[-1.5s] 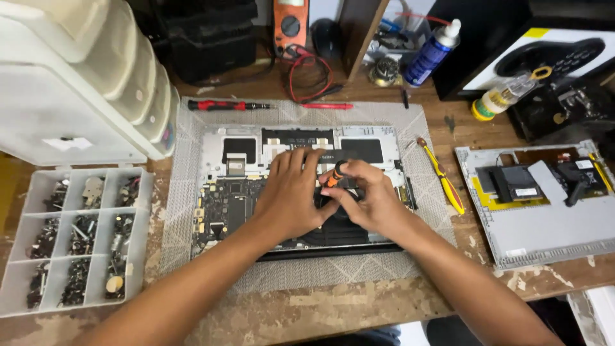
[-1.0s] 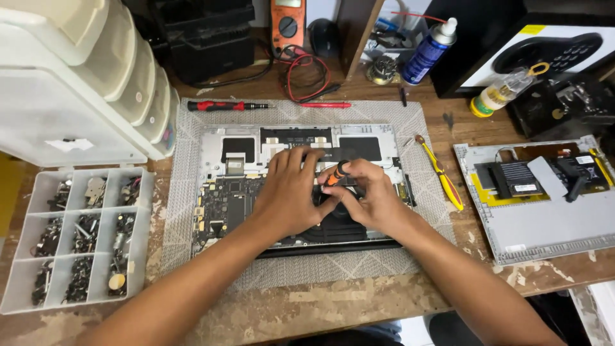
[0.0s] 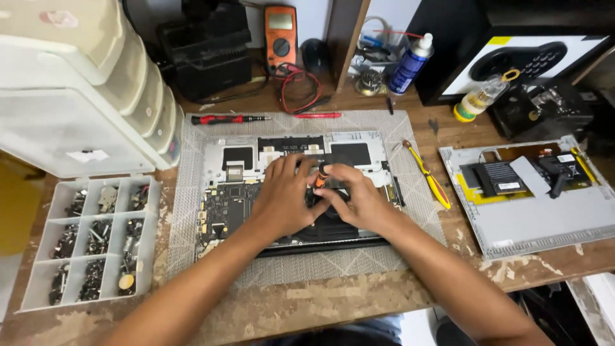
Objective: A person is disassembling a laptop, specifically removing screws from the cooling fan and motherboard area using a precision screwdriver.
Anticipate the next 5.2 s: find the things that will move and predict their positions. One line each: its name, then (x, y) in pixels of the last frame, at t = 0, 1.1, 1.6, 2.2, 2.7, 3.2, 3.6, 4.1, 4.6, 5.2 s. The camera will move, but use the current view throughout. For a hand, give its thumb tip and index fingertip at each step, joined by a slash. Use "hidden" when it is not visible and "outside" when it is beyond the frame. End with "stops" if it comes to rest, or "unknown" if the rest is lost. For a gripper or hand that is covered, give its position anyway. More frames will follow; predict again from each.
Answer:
orange and black precision screwdriver: (320, 180) (344, 166) (343, 167) (342, 169) (340, 170) (338, 171) (337, 172) (336, 171) (330, 174) (320, 179)
left hand: (328, 204)/(317, 163) (298, 196)/(313, 196) (301, 196)/(313, 199) (296, 190)/(313, 174) (291, 184)/(297, 173) (298, 179)/(307, 168) (298, 176)/(299, 173) stops
right hand: (320, 190)/(326, 166) (335, 181)/(356, 145) (334, 181)/(353, 147) (333, 181)/(352, 148) (331, 185)/(351, 148) (329, 186)/(348, 150) (329, 187)/(348, 150) (331, 185)/(352, 149) (324, 187)/(339, 154) (318, 190)/(322, 162)

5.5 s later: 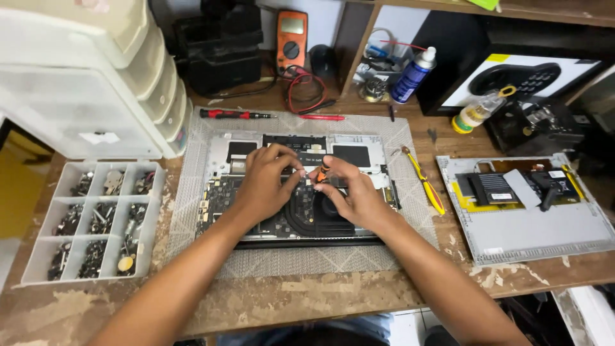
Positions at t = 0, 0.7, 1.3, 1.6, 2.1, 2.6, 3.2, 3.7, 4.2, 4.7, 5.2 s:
orange and black precision screwdriver: (321, 175) (322, 174) (359, 159) (391, 142) (402, 150) (405, 151) (400, 151) (398, 148) (370, 170) (365, 177) (359, 185)
opened laptop with exposed motherboard: (299, 189) (299, 189) (299, 189) (299, 189) (299, 189) (297, 179) (288, 177) stops
left hand: (299, 175)/(300, 173) (300, 176)/(302, 169) (327, 257)/(339, 181) (324, 257)/(342, 186) (320, 250)/(348, 197) (321, 236)/(340, 191) (320, 240)/(337, 187) (314, 237)/(329, 185) (323, 237)/(328, 193) (326, 237)/(333, 198) (327, 237)/(328, 190)
right hand: (314, 186)/(320, 154) (318, 185)/(327, 154) (348, 176)/(374, 135) (386, 138)/(412, 109) (406, 135)/(413, 119) (407, 137)/(414, 120) (403, 136)/(411, 117) (398, 137)/(415, 115) (365, 179)/(386, 134) (355, 187)/(381, 160) (353, 201)/(370, 170)

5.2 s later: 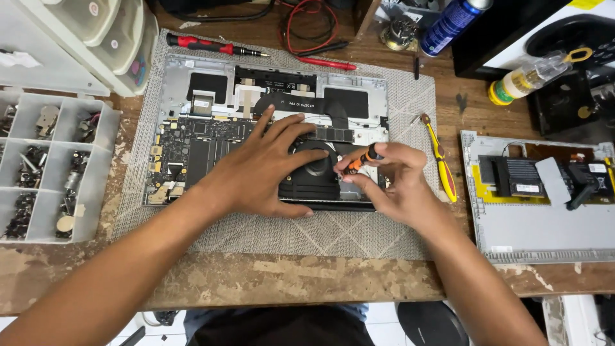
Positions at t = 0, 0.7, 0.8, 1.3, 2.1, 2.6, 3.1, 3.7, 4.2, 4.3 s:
orange and black precision screwdriver: (357, 163) (356, 161) (355, 160) (424, 114) (404, 138) stops
small yellow-handled brush: (440, 161) (440, 161) (440, 161) (440, 146) (439, 129) (342, 158) (336, 172) (343, 157) (336, 157) (335, 156)
left hand: (310, 218)/(319, 159) (311, 218)/(321, 158) (311, 218)/(319, 159) (309, 216)/(312, 157) (308, 216)/(299, 164) (310, 204)/(310, 129) stops
right hand: (347, 178)/(373, 144) (360, 175)/(385, 148) (354, 176)/(377, 149) (415, 127)/(426, 83) (438, 131)/(436, 120) (350, 165)/(335, 164) (345, 178)/(332, 179) (355, 163)/(339, 164) (342, 164)/(332, 168) (344, 163)/(333, 167)

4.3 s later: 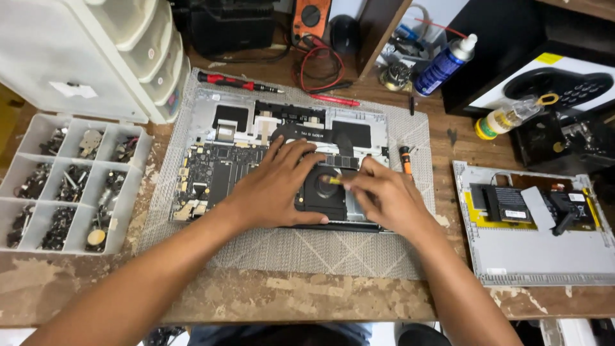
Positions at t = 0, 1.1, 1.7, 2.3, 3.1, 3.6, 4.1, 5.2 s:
small yellow-handled brush: (348, 183) (339, 174) (342, 199) (344, 201) (371, 202) (357, 178) (349, 174) (351, 166)
left hand: (326, 225)/(324, 161) (327, 224)/(325, 161) (325, 235)/(326, 170) (328, 226)/(329, 172) (326, 209)/(328, 172) (327, 208)/(328, 163) (324, 208)/(326, 154) (319, 192)/(314, 172)
right hand: (356, 189)/(346, 193) (346, 183)/(336, 183) (350, 204)/(337, 205) (351, 207)/(339, 209) (380, 208)/(366, 206) (364, 182)/(351, 181) (356, 178)/(345, 181) (349, 166)/(344, 166)

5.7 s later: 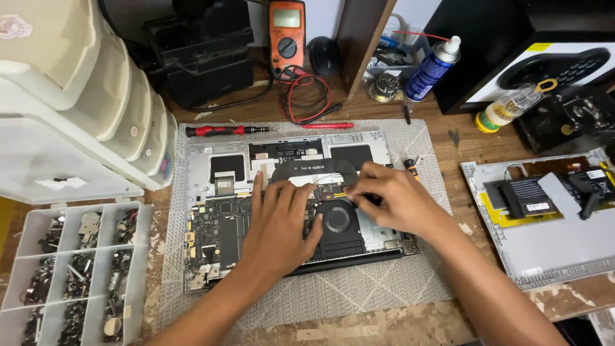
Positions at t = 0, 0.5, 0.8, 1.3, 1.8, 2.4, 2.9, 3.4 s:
small yellow-handled brush: (356, 196) (362, 179) (351, 191) (361, 189) (366, 195) (370, 182) (386, 185) (363, 196)
left hand: (316, 219)/(312, 188) (320, 220)/(313, 204) (321, 217)/(311, 205) (320, 217)/(311, 204) (320, 218)/(313, 200) (320, 218)/(321, 194) stops
right hand: (354, 200)/(354, 203) (362, 182)/(357, 184) (355, 193)/(351, 198) (362, 194)/(363, 200) (368, 199)/(367, 204) (373, 188)/(371, 193) (390, 187)/(383, 193) (363, 200)/(363, 204)

